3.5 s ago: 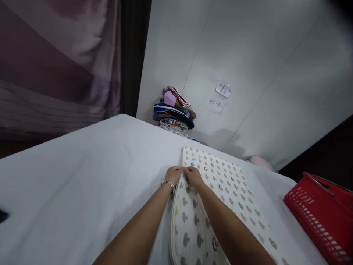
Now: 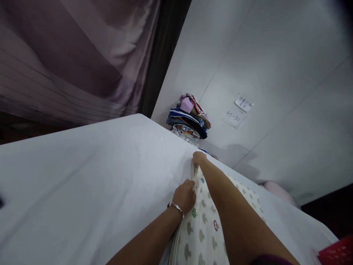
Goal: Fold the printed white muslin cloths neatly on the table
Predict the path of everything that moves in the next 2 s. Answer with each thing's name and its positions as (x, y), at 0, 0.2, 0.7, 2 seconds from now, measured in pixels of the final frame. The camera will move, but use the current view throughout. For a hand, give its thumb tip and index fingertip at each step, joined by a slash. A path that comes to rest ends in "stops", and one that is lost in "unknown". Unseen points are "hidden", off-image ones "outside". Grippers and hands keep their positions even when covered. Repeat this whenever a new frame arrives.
left hand: (191, 193)/(194, 190) (191, 192)/(194, 191) (186, 190)/(187, 184) (185, 187)/(186, 181)

